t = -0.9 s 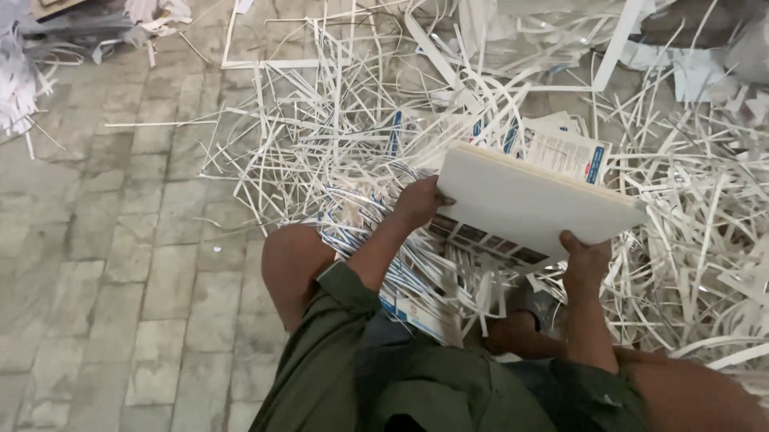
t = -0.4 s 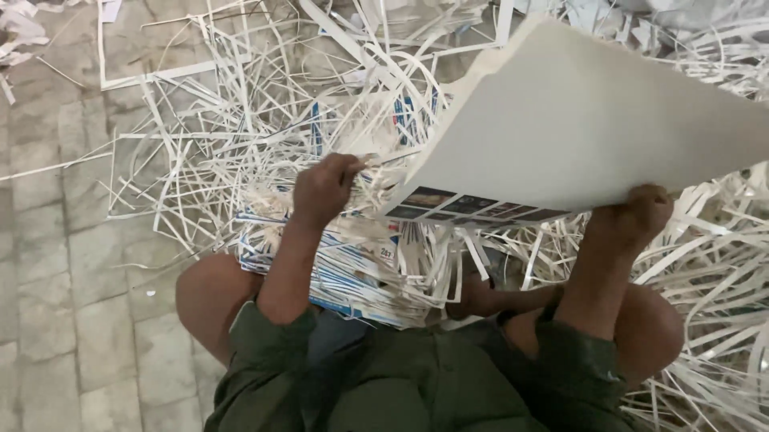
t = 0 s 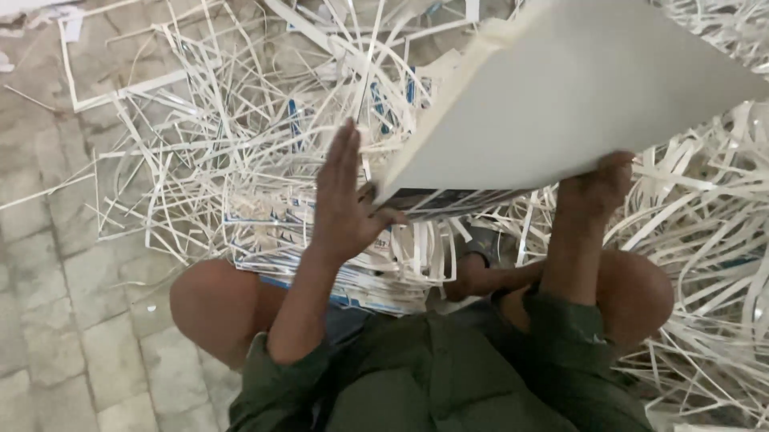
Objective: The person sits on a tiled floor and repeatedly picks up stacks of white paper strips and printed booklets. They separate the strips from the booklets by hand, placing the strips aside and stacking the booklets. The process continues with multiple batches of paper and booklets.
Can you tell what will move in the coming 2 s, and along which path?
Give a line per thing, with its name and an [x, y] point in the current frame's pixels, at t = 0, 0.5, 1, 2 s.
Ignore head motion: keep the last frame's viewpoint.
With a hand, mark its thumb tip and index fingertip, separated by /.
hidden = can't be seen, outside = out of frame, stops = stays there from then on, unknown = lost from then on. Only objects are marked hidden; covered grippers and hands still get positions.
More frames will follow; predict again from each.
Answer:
stack of printed white and blue booklet sheets: [559, 114] [550, 158] [468, 219] [407, 174]
left hand: [412, 216]/[355, 135] [419, 196]/[400, 173] [378, 221]/[387, 207] [323, 159]/[318, 145]
right hand: [634, 155]/[608, 129] [527, 148]/[536, 137] [533, 132]/[486, 127] [481, 190]/[482, 151]

